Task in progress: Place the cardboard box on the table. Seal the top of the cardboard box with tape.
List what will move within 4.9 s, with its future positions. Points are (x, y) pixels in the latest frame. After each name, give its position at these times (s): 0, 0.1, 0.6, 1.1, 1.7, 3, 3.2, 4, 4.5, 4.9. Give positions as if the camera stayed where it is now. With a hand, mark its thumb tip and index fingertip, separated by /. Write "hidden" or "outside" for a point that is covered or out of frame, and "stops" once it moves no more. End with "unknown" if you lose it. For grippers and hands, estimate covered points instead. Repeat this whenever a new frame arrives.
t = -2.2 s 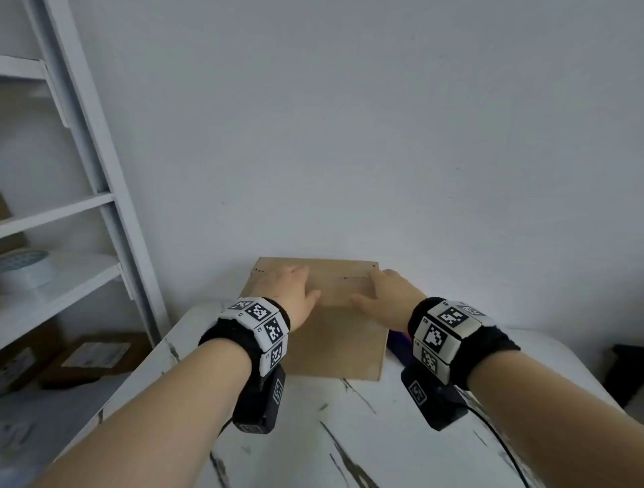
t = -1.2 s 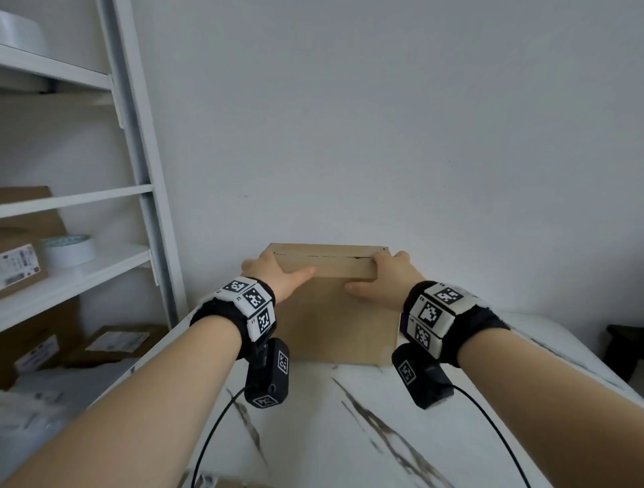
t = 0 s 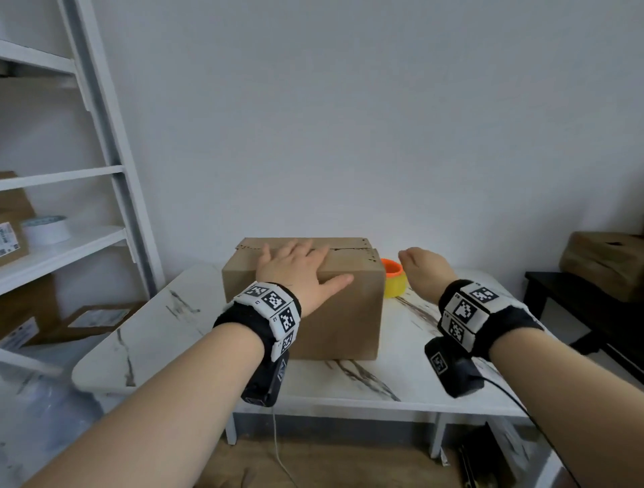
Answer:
purple and orange tape dispenser: (393, 279) (393, 279) (387, 272) (402, 242) (363, 209) (314, 219) (332, 221) (321, 222) (321, 225) (321, 227)
left hand: (349, 272)/(326, 242) (353, 282)/(330, 243) (352, 281)/(330, 241) (353, 282)/(328, 244) (285, 200)/(283, 214) (231, 211)/(233, 215) (197, 215)/(198, 221) (227, 249)/(221, 249) (239, 252)/(235, 268) (234, 265)/(242, 262)
right hand: (404, 253)/(403, 276) (402, 261)/(405, 279) (374, 278)/(375, 283) (411, 239)/(403, 240) (392, 174)/(398, 170) (294, 184)/(316, 199) (307, 188)/(326, 200) (293, 193)/(313, 196) (292, 199)/(311, 199) (293, 199)/(314, 202)

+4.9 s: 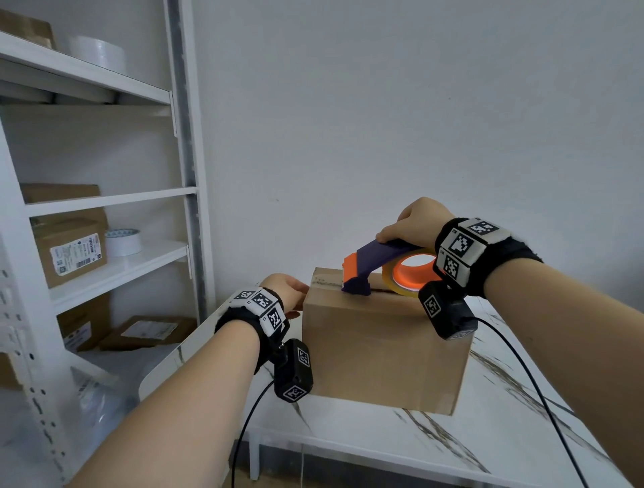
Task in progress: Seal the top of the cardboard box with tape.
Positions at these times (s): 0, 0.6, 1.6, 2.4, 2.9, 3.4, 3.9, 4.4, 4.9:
purple and orange tape dispenser: (395, 265) (402, 261) (417, 259) (469, 272) (469, 271) (464, 272) (446, 270) (489, 282) (488, 294)
left hand: (306, 295)/(311, 292) (331, 279)/(334, 294) (329, 282)/(335, 285) (332, 277)/(328, 286) (398, 293)/(384, 294) (439, 321)/(398, 296) (416, 319)/(382, 294) (411, 317)/(377, 287) (422, 327)/(391, 286)
right hand: (378, 236)/(397, 240) (394, 215)/(410, 235) (453, 248)/(445, 219) (520, 269)/(493, 235) (517, 267)/(489, 233) (512, 264)/(485, 233) (495, 262)/(468, 227) (541, 276)/(511, 242) (538, 294)/(512, 258)

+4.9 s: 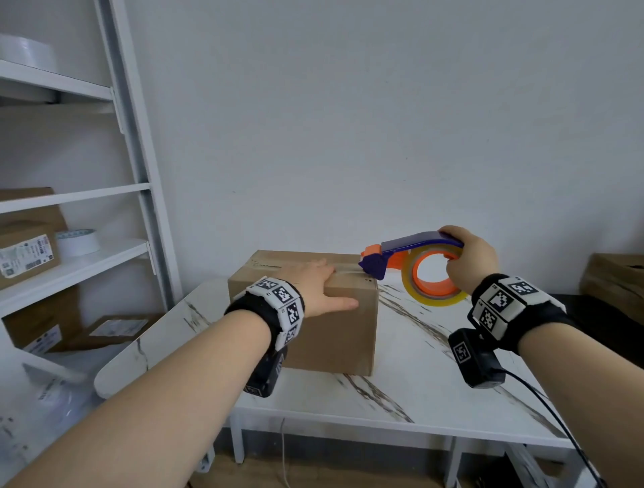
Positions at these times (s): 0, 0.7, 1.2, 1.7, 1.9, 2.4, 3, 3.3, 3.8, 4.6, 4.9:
brown cardboard box: (306, 313) (306, 313) (305, 308) (301, 299) (300, 298) (300, 298) (300, 298) (300, 298) (300, 298) (300, 291) (304, 295)
purple and orange tape dispenser: (420, 266) (418, 266) (429, 273) (439, 282) (431, 286) (418, 291) (435, 288) (438, 286) (408, 283) (415, 304) (413, 318)
left hand: (355, 299)/(333, 265) (386, 298)/(361, 276) (380, 297)/(360, 285) (357, 288)/(343, 257) (357, 288)/(343, 256) (360, 266)/(350, 280) (359, 265)/(369, 257) (355, 262)/(364, 255) (351, 271)/(358, 278) (353, 284)/(368, 267) (347, 299)/(363, 258)
right hand: (460, 261)/(440, 230) (457, 259)/(437, 231) (472, 268)/(451, 240) (484, 283)/(465, 248) (477, 289)/(453, 251) (460, 290)/(436, 256) (482, 291)/(463, 253) (489, 290)/(462, 250) (448, 268)/(422, 245) (426, 292)/(432, 280) (406, 311)/(420, 300)

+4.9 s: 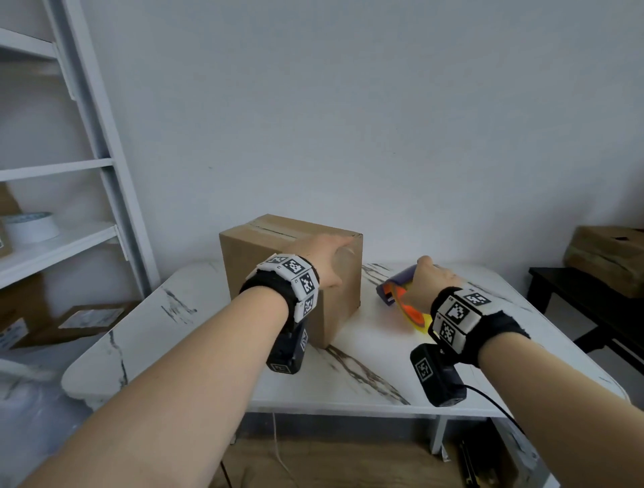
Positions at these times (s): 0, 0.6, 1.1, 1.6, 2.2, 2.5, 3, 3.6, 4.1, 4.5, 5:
brown cardboard box: (292, 278) (288, 281) (291, 281) (291, 281) (291, 281) (291, 281) (291, 279) (297, 278) (294, 279) (274, 288) (268, 282)
purple and orange tape dispenser: (406, 297) (368, 323) (349, 311) stops
left hand: (338, 281)/(354, 237) (302, 286)/(323, 243) (304, 287)/(326, 238) (307, 288)/(326, 238) (327, 259)/(325, 238) (316, 256)/(327, 237) (317, 273)/(325, 240) (319, 262)/(309, 256) (292, 244)/(303, 243) (278, 244)/(282, 242) (230, 235)/(231, 247)
right hand: (399, 290)/(413, 279) (377, 340)/(367, 317) (324, 268)/(335, 264) (329, 263)/(331, 269) (323, 267)/(328, 273) (331, 276)/(344, 282) (331, 267)/(329, 273) (319, 265)/(323, 264) (273, 283)/(306, 252) (299, 292)/(293, 248) (307, 287)/(296, 247)

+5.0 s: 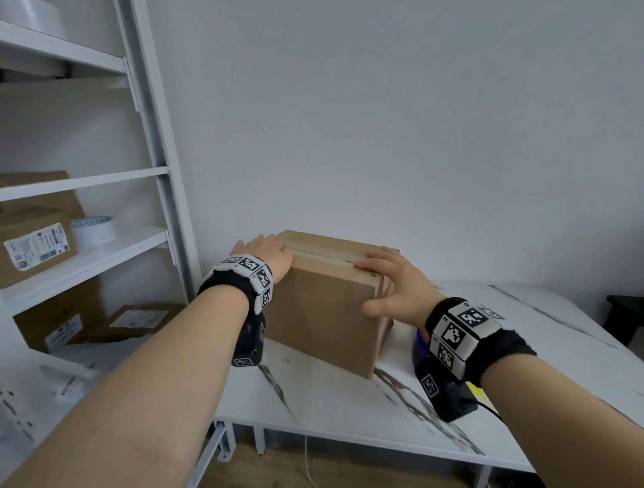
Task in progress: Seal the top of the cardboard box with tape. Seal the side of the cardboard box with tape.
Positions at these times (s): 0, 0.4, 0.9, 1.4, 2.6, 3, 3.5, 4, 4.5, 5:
brown cardboard box: (323, 301) (323, 302) (323, 302) (322, 302) (350, 300) (368, 300) stops
purple and orange tape dispenser: (424, 348) (424, 348) (424, 348) (424, 348) (448, 348) (470, 327) (517, 305) (486, 328) (474, 326) (455, 324)
left hand: (280, 248)/(279, 259) (335, 253)/(338, 245) (313, 255)/(310, 256) (316, 249)/(317, 257) (365, 278)/(364, 267) (359, 278)/(374, 261) (391, 242)/(390, 248) (374, 277)/(375, 266) (386, 270)/(384, 273) (371, 274)/(369, 279)
right hand: (368, 311)/(351, 263) (367, 312)/(349, 264) (365, 314)/(351, 265) (351, 310)/(354, 263) (428, 355)/(438, 356) (484, 310)/(483, 326) (549, 256)/(565, 290) (520, 270)/(530, 309) (508, 276)/(517, 309) (483, 278)/(491, 308)

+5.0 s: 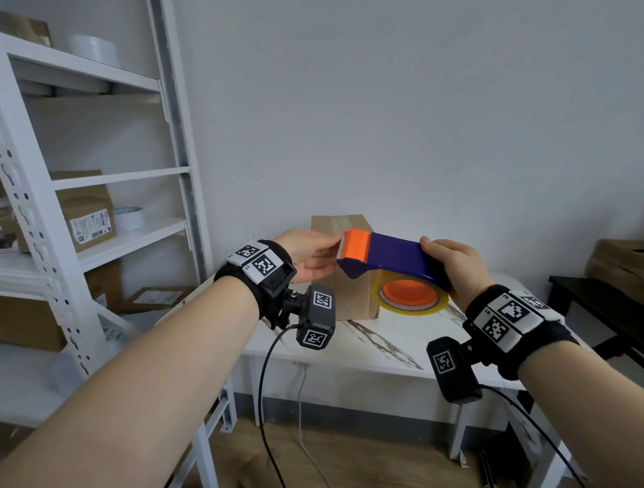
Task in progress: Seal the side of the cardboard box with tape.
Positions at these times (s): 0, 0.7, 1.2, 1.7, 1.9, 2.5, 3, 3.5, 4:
purple and orange tape dispenser: (397, 270) (389, 273) (383, 275) (385, 272) (388, 269) (377, 274) (423, 256) (425, 236) (424, 239)
left hand: (342, 236)/(342, 241) (342, 239)/(340, 244) (336, 244)/(331, 245) (337, 243)/(339, 252) (324, 238)/(329, 246) (320, 256)/(323, 247) (293, 243)/(300, 243) (304, 238)/(307, 241) (306, 243)/(308, 239)
right hand: (417, 239)/(419, 257) (406, 245)/(406, 260) (401, 246)/(401, 264) (405, 243)/(405, 261) (406, 241)/(406, 257) (373, 254)/(389, 266) (416, 237)/(425, 245) (416, 213)/(427, 217) (415, 217)/(426, 221)

